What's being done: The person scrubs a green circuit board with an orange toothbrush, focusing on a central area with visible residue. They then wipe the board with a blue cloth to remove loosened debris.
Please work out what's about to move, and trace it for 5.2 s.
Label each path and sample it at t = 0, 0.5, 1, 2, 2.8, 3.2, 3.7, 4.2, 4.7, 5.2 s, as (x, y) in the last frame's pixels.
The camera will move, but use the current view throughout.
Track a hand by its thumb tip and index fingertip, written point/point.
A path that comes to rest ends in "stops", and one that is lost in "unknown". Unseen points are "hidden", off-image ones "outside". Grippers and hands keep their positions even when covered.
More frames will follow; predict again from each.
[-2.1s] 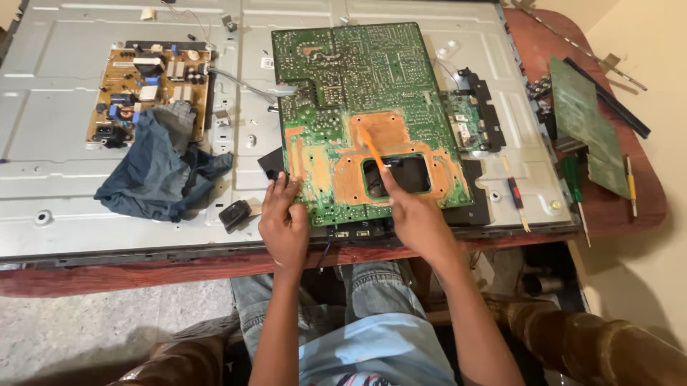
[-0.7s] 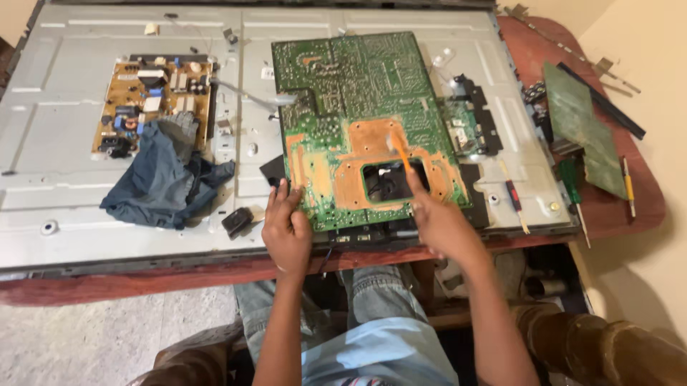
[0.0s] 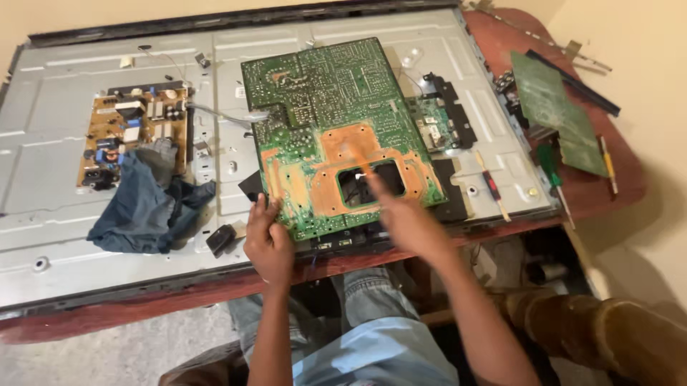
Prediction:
orange toothbrush: (364, 168) (368, 155) (351, 163) (374, 156) (366, 158) (379, 155) (376, 155) (353, 155) (343, 159) (379, 163)
right hand: (383, 214)/(371, 175) (380, 199)/(374, 165) (375, 205)/(365, 169) (384, 195)/(374, 160) (389, 207)/(376, 175) (392, 199)/(383, 166) (391, 195)/(380, 159) (379, 201)/(370, 170) (369, 203)/(353, 167) (392, 201)/(381, 178)

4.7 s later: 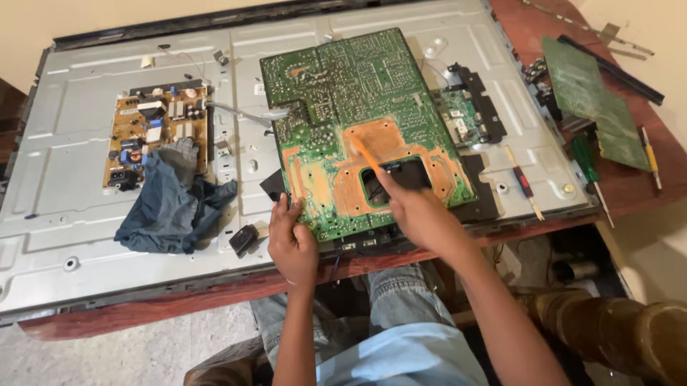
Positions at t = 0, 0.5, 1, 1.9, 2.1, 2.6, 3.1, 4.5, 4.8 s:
orange toothbrush: (369, 159) (405, 162) (405, 154) (386, 142) (389, 161) (417, 153) (397, 153) (372, 155) (391, 149)
right hand: (396, 204)/(380, 166) (419, 202)/(406, 178) (419, 202)/(413, 168) (403, 188)/(392, 154) (417, 206)/(402, 171) (419, 188)/(412, 150) (412, 197)/(400, 166) (394, 196)/(383, 159) (412, 197)/(402, 164)

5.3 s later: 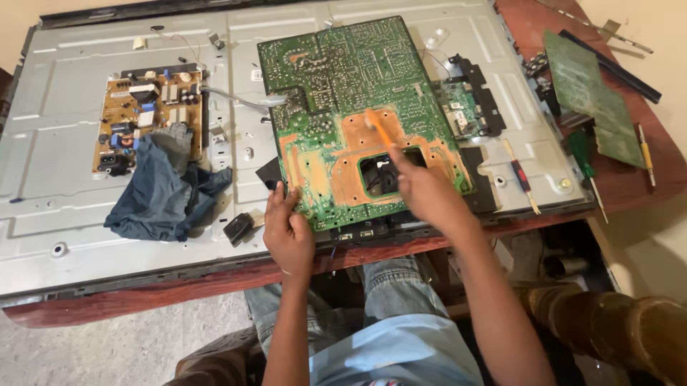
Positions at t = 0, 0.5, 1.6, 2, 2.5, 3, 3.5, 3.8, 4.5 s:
orange toothbrush: (384, 135) (376, 148) (385, 141) (402, 134) (374, 143) (378, 148) (403, 136) (392, 147) (388, 142)

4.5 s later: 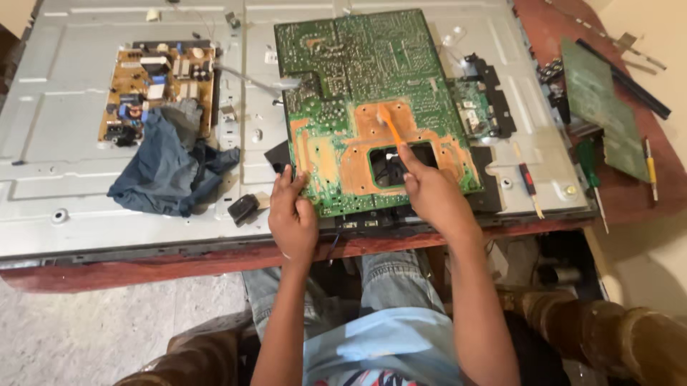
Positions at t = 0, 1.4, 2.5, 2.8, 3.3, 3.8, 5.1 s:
orange toothbrush: (395, 133) (394, 143) (385, 129) (410, 129) (395, 123) (377, 135) (408, 121)
right hand: (413, 181)/(407, 148) (416, 186)/(405, 153) (407, 175)/(398, 146) (419, 172)/(413, 143) (406, 168)/(400, 136) (398, 176)/(389, 140) (419, 163)/(411, 131)

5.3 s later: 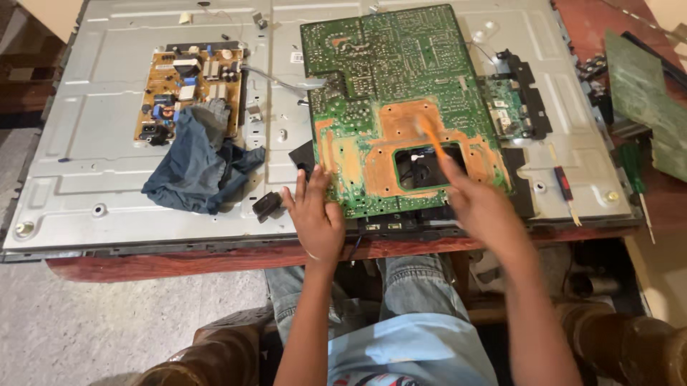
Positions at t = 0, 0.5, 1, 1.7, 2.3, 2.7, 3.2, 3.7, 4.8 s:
orange toothbrush: (437, 145) (424, 118) (420, 121) (446, 129) (422, 130) (427, 133) (412, 141) (430, 147) (419, 133)
blue cloth: (201, 163) (201, 163) (310, 153) (354, 155) (355, 156) (342, 148) (340, 152) (346, 154) (348, 149)
left hand: (327, 201)/(327, 173) (230, 164)/(198, 148) (294, 172)/(279, 162) (348, 172)/(350, 146) (365, 171)/(350, 146) (356, 160)/(339, 143) (365, 163)/(344, 148) (357, 169)/(345, 147) (360, 162)/(336, 135)
right hand: (450, 189)/(444, 152) (441, 169)/(435, 139) (437, 171)/(431, 141) (455, 176)/(451, 143) (437, 177)/(431, 142) (441, 179)/(431, 164) (433, 186)/(423, 150) (451, 194)/(439, 163) (440, 185)/(431, 151)

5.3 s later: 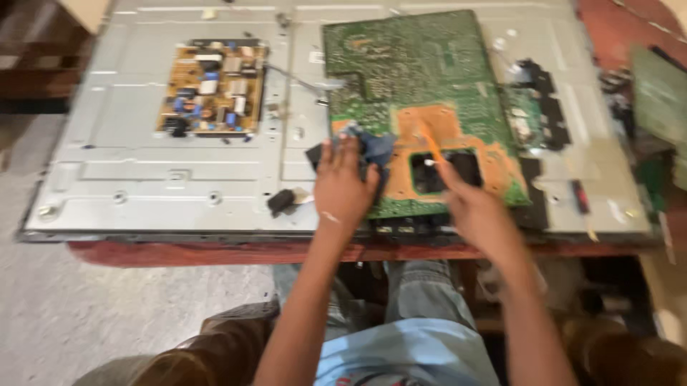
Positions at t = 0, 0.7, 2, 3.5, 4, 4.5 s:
orange toothbrush: (434, 147) (434, 138) (422, 135) (447, 142) (458, 139) (442, 137)
right hand: (447, 192)/(441, 157) (450, 188)/(444, 157) (437, 174)/(427, 143) (464, 190)/(459, 156) (469, 187)/(466, 151) (455, 183)/(448, 148)

